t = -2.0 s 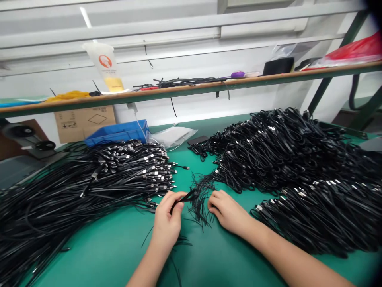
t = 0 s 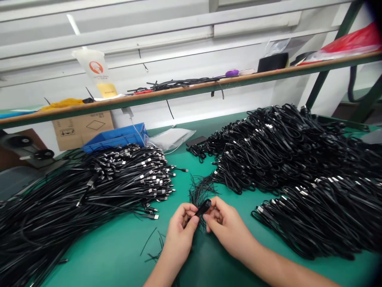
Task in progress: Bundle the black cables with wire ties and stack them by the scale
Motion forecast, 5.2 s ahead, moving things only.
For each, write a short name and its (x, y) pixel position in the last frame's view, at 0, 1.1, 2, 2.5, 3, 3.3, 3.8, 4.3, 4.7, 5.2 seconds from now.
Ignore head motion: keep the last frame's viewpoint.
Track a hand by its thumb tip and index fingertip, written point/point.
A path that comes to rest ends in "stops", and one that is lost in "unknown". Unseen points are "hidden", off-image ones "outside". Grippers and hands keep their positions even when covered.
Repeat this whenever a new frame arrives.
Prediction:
black USB cable: (200, 211) (196, 224) (205, 216) (209, 234) (208, 234) (204, 231) (205, 232) (211, 224) (209, 223) (212, 207)
black wire tie: (203, 218) hidden hidden (207, 227) (207, 228) (204, 227) (206, 233) (212, 221) (210, 218) (214, 208)
left hand: (201, 215)/(196, 212) (205, 225)/(203, 234) (207, 221)/(211, 218) (209, 224)/(210, 218) (208, 227)/(209, 218) (207, 224)/(203, 223) (209, 230)/(204, 236) (206, 236)/(224, 236) (202, 223)/(210, 211) (208, 228)/(221, 227)
right hand: (205, 216)/(205, 216) (206, 226)/(193, 216) (214, 212)/(208, 217) (213, 221)/(209, 230) (212, 223)/(207, 230) (209, 225)/(206, 232) (205, 228)/(212, 236) (206, 216)/(215, 222) (208, 214)/(215, 220) (214, 199)/(219, 211)

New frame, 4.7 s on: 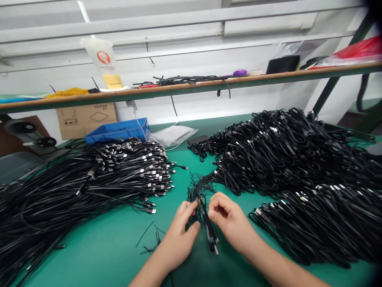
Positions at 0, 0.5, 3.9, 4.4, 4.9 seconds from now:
black USB cable: (207, 221) (210, 205) outside hidden hidden
black USB cable: hidden hidden hidden (183, 225) (196, 192)
black wire tie: (208, 216) (212, 206) hidden hidden hidden
left hand: (200, 220)/(208, 209) (206, 225)/(218, 225) unknown
right hand: (206, 211)/(213, 218) (213, 197)/(218, 210) outside (197, 236)/(183, 226) (253, 194)/(250, 190)

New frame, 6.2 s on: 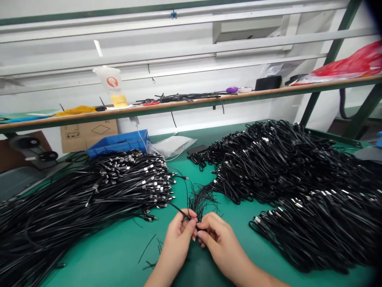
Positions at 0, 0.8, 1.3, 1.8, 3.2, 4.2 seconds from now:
black USB cable: (184, 214) (179, 216) (191, 210) (195, 218) (195, 223) (192, 220)
left hand: (199, 219)/(196, 219) (166, 202)/(164, 203) (178, 206)/(175, 208) (194, 217)/(192, 218) (190, 216)/(186, 218) (187, 217)/(187, 221)
right hand: (199, 233)/(199, 237) (202, 229)/(193, 227) (213, 207)/(214, 204) (211, 211)/(211, 212) (211, 217)/(207, 215) (205, 228)/(203, 230)

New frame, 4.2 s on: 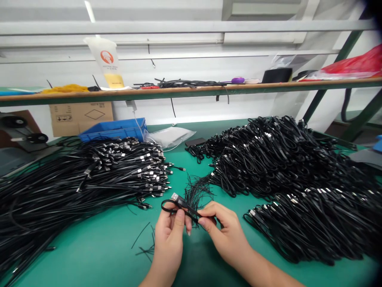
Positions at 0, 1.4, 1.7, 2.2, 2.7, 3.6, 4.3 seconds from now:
black USB cable: (188, 210) (190, 220) (193, 212) (196, 214) (174, 195) (198, 211) (195, 208)
left hand: (183, 207)/(182, 210) (189, 216)/(188, 219) (184, 209)/(179, 184) (190, 214)/(195, 213) (172, 197)/(176, 198) (196, 214)/(193, 210) (195, 209)/(194, 209)
right hand: (201, 218)/(199, 220) (193, 227)/(190, 230) (200, 215)/(201, 221) (201, 217)/(201, 221) (201, 224)/(201, 219) (204, 207)/(203, 211) (202, 222)/(194, 221)

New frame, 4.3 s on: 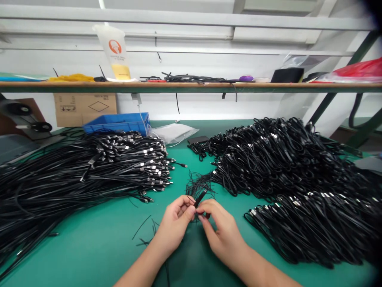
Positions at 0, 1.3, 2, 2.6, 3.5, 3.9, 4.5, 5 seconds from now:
black USB cable: (198, 204) (203, 226) (200, 220) (194, 212) (197, 217) (199, 215) (200, 222) (198, 220)
black wire tie: (196, 211) (203, 217) (202, 219) (196, 209) (200, 215) (201, 218) (201, 220) (200, 216)
left hand: (198, 204)/(196, 205) (205, 217)/(201, 218) (206, 220)/(199, 215) (197, 208)/(195, 206) (201, 211)/(197, 211) (203, 217)/(197, 216) (204, 215)/(199, 217) (203, 212)/(200, 212)
right hand: (204, 217)/(197, 216) (209, 214)/(205, 222) (207, 218)/(204, 222) (206, 214)/(200, 206) (208, 218)/(197, 217) (200, 214)/(208, 226) (204, 216)/(205, 226) (207, 218)/(201, 226)

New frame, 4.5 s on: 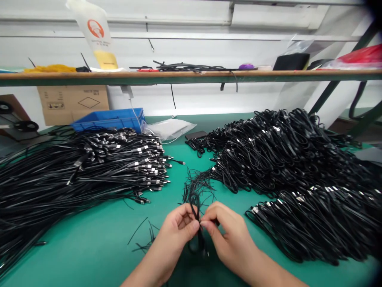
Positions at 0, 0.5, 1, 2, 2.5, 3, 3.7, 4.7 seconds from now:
black USB cable: (199, 226) (197, 224) (201, 239) (230, 219) outside hidden hidden hidden
black USB cable: hidden hidden hidden hidden hidden (181, 209) (175, 181) (180, 198)
left hand: (203, 219)/(197, 220) (201, 215)/(199, 214) (212, 244)/(207, 235) unknown
right hand: (203, 219)/(204, 229) (206, 221)/(200, 230) (199, 242)/(188, 230) (235, 219)/(215, 206) outside (209, 234)/(202, 205) (233, 182)/(231, 179) (194, 218)/(192, 223)

